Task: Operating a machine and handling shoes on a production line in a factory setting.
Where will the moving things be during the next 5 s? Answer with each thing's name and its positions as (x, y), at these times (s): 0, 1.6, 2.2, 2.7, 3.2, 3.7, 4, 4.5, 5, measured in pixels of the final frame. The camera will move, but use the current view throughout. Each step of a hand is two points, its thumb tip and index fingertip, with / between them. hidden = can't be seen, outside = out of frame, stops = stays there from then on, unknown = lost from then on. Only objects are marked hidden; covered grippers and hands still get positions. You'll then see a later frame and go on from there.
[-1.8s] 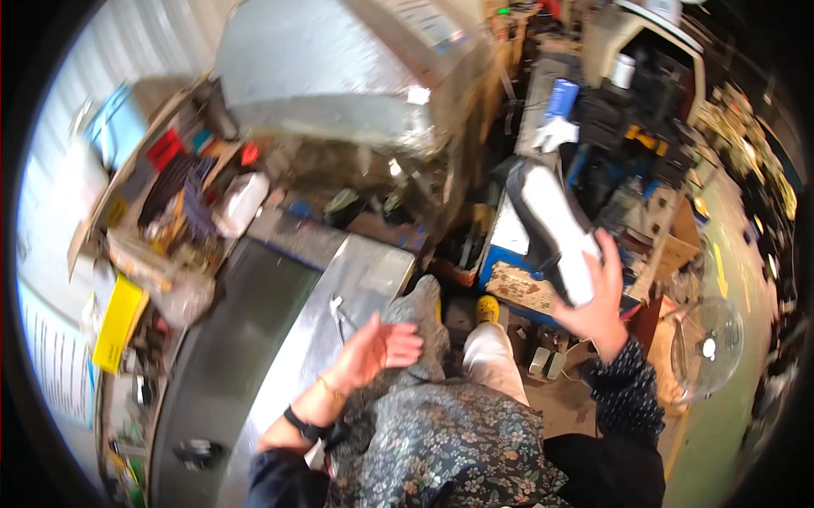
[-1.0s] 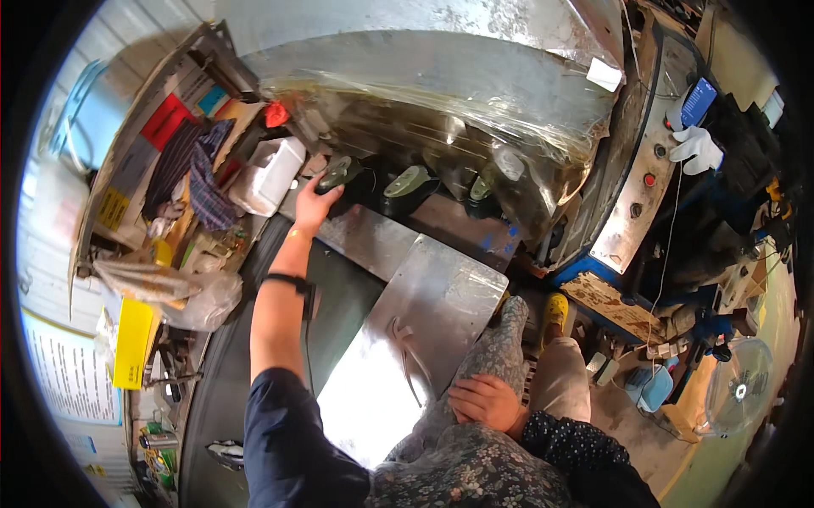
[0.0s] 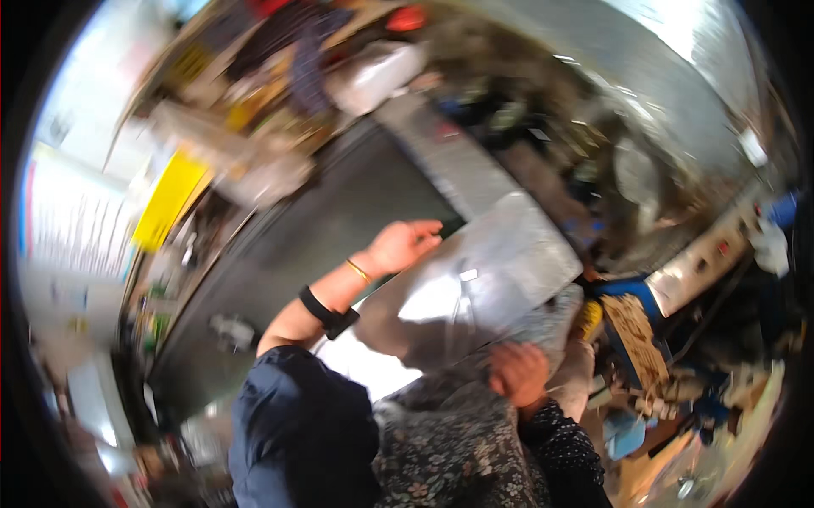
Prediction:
black leather shoe on a last: (233, 333) (497, 398) (501, 388) (488, 394) (478, 370) (490, 356) (484, 349) hidden hidden
left hand: (435, 244)/(437, 226) (511, 401)/(516, 349) (515, 381)/(524, 348) (514, 384)/(519, 353) (493, 373)/(475, 367) (473, 394)/(459, 383) (464, 344)/(491, 344) (487, 422)/(497, 414) (492, 413)/(499, 408)
right hand: (495, 373)/(494, 359) (509, 403)/(516, 373) (539, 406)/(525, 398) (509, 396)/(522, 397) (490, 405)/(526, 376) (498, 404)/(536, 377) (485, 428)/(517, 381) (735, 418)/(767, 402) unknown

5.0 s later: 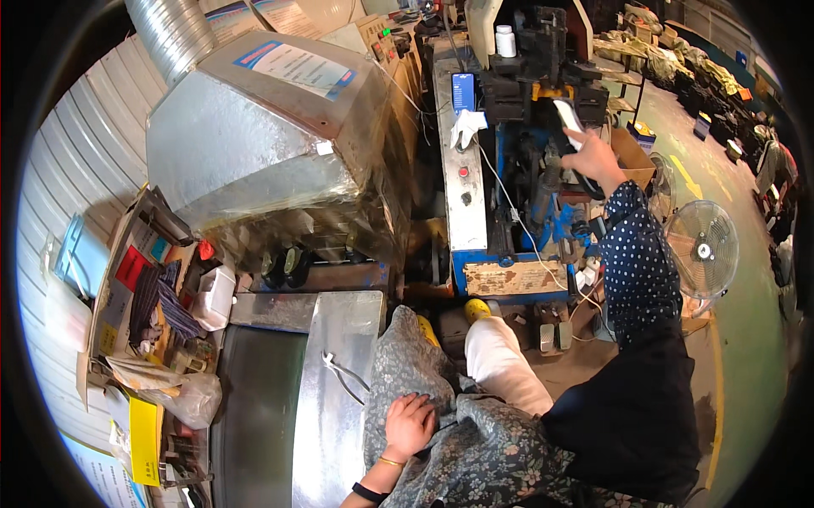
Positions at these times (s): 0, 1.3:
left hand: (432, 415)/(432, 409) (312, 461)/(302, 455)

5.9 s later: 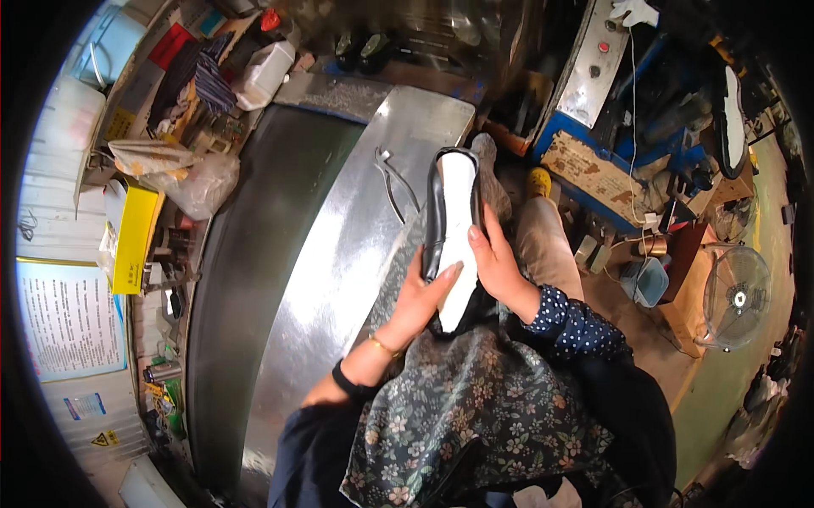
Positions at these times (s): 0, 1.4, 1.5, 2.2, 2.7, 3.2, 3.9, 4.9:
black leather shoe on a last: (730, 121) (463, 270) (472, 295) (398, 56) stops
black leather shoe on a last: (454, 235) (346, 244) (346, 244) (347, 245) (651, 103) (734, 108) (729, 106) hidden
left hand: (452, 265)/(436, 244) (448, 248)/(444, 239) (464, 299)/(454, 267) (350, 240)/(338, 226) (478, 281)/(486, 240) (457, 281)/(461, 261) (461, 276)/(465, 258) (460, 264)/(462, 253)
right hand: (471, 229)/(483, 198) (523, 230)/(481, 229) (523, 264)/(493, 264) (383, 175)/(383, 153) (654, 153)/(670, 107) (730, 127)/(744, 104) (709, 122)/(727, 99) unknown

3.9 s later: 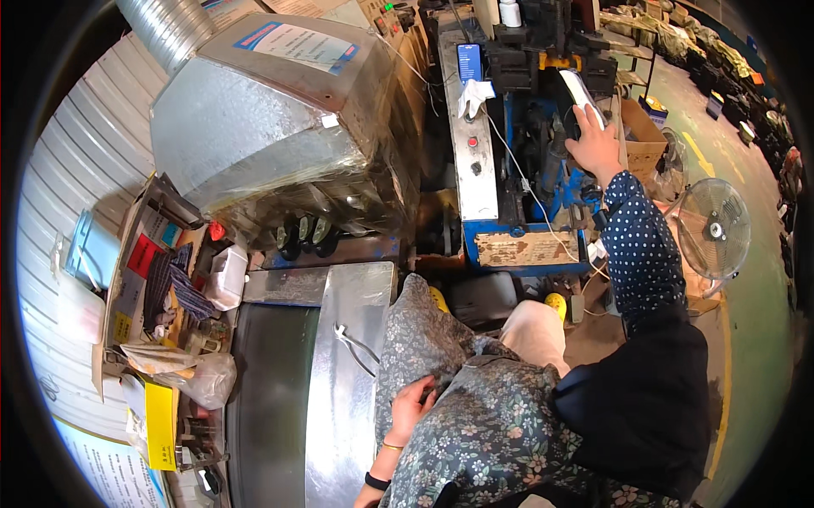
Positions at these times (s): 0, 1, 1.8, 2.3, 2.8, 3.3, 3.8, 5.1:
black leather shoe on a last: (582, 112) (556, 91) (556, 91) (556, 91) (556, 91) (572, 93) (583, 112) (371, 290)
left hand: (435, 394)/(431, 380) (429, 386)/(428, 378) (430, 387)/(430, 379) (430, 387)/(430, 379) (430, 385)/(428, 378) (428, 388)/(426, 380) (430, 385)/(428, 378) (352, 411)/(351, 407)
right hand: (573, 144)/(577, 109) (596, 331)/(529, 337) outside outside (605, 316)/(613, 427) (559, 118)/(569, 73) (570, 143)/(583, 106) (414, 275)/(406, 281)

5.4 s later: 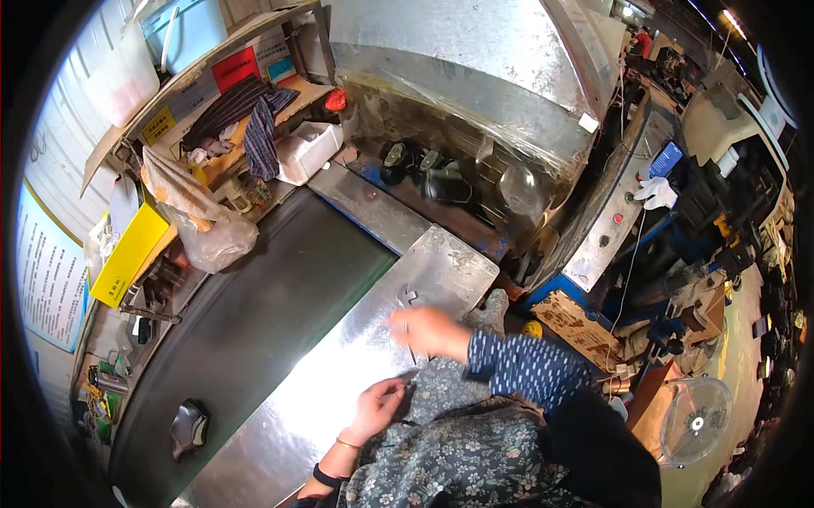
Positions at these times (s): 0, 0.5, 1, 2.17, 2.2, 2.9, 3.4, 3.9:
black leather shoe on a last: (189, 428) (189, 428) (197, 419) (467, 446) (492, 451) (507, 436) (485, 414) (486, 414)
left hand: (400, 394)/(400, 384) (416, 408)/(416, 395) (200, 417)/(206, 436) (371, 447)/(408, 432) (396, 447)/(432, 430) (487, 383)/(482, 346) (473, 366)/(467, 335) (480, 361)/(472, 335)
right hand: (396, 334)/(390, 321) (430, 400)/(424, 393) (441, 403)/(437, 398) (515, 392)/(517, 323) (543, 396)/(551, 325) (488, 373)/(485, 350) (514, 373)/(491, 381) (475, 383)/(490, 373)

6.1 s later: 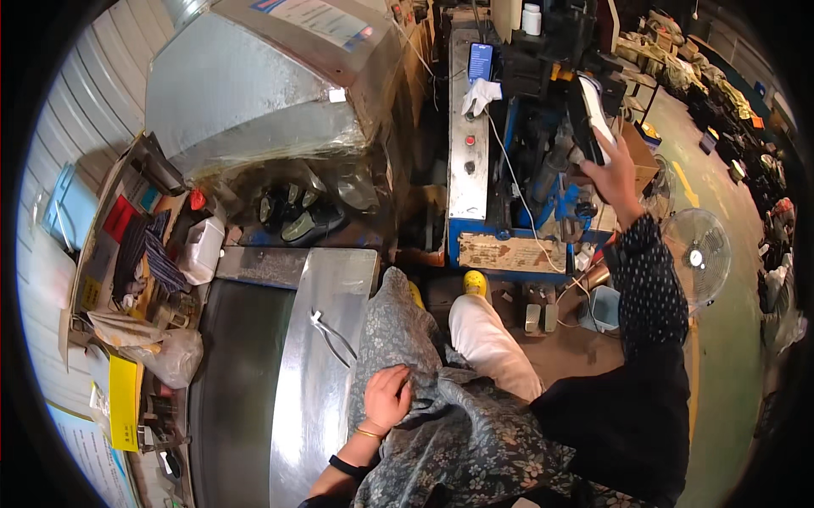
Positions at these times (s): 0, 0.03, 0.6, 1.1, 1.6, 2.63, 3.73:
black leather shoe on a last: (590, 121) (595, 120) (583, 121) (578, 99) (591, 95) (591, 95) (596, 101)
right hand: (586, 166)/(593, 129) (589, 160)/(596, 125) (572, 161)/(577, 127) (565, 128)/(571, 101) (523, 155)/(512, 134) (698, 431)/(680, 472) (573, 116)/(586, 87)

